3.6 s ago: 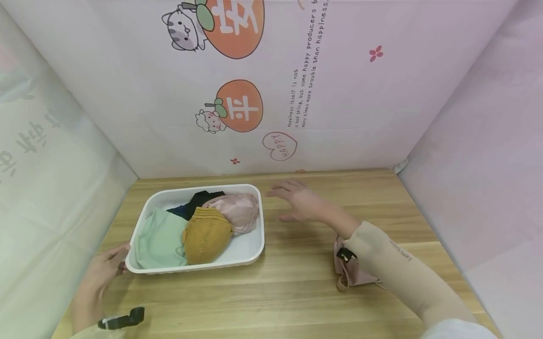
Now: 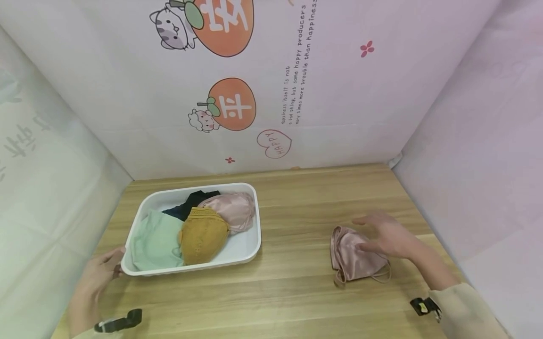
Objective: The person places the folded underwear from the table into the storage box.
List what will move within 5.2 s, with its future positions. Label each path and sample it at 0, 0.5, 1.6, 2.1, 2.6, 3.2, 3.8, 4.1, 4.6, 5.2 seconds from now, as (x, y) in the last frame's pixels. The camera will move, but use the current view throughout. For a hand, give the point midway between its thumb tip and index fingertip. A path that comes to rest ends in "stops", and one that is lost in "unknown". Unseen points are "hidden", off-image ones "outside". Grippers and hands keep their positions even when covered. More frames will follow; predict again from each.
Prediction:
pink satin folded bra: (356, 255) (356, 255) (355, 255) (353, 253) (349, 247) (345, 233) (331, 218) (324, 213) (307, 207) (286, 205)
right hand: (360, 234) (365, 245) (370, 256) (368, 258) (369, 252) (366, 239) (353, 221) (346, 215) (329, 208) (310, 202)

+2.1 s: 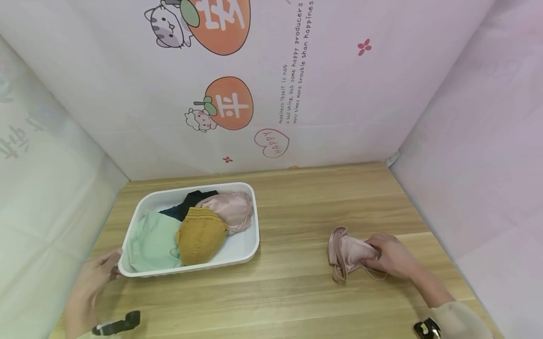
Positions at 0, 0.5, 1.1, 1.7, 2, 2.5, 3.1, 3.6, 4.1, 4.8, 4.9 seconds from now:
pink satin folded bra: (351, 252) (349, 246) (345, 233) (331, 218) (323, 212) (306, 206) (285, 204) (267, 204) (250, 206) (226, 217) (225, 218)
right hand: (366, 256) (367, 251) (364, 238) (351, 220) (344, 214) (327, 207) (308, 201) (291, 199) (273, 200) (248, 207) (247, 208)

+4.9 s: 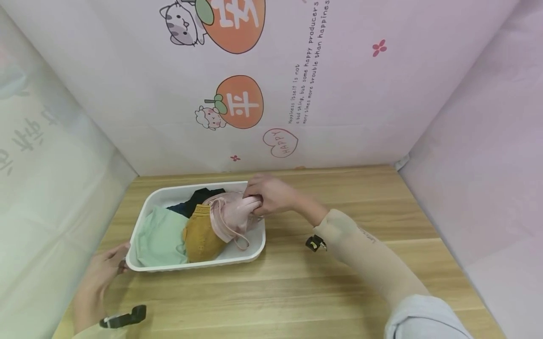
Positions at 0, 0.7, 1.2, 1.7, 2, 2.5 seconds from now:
pink satin folded bra: (232, 217) (232, 233) stops
right hand: (255, 207) (249, 217) (248, 225) (254, 216) (259, 213) unknown

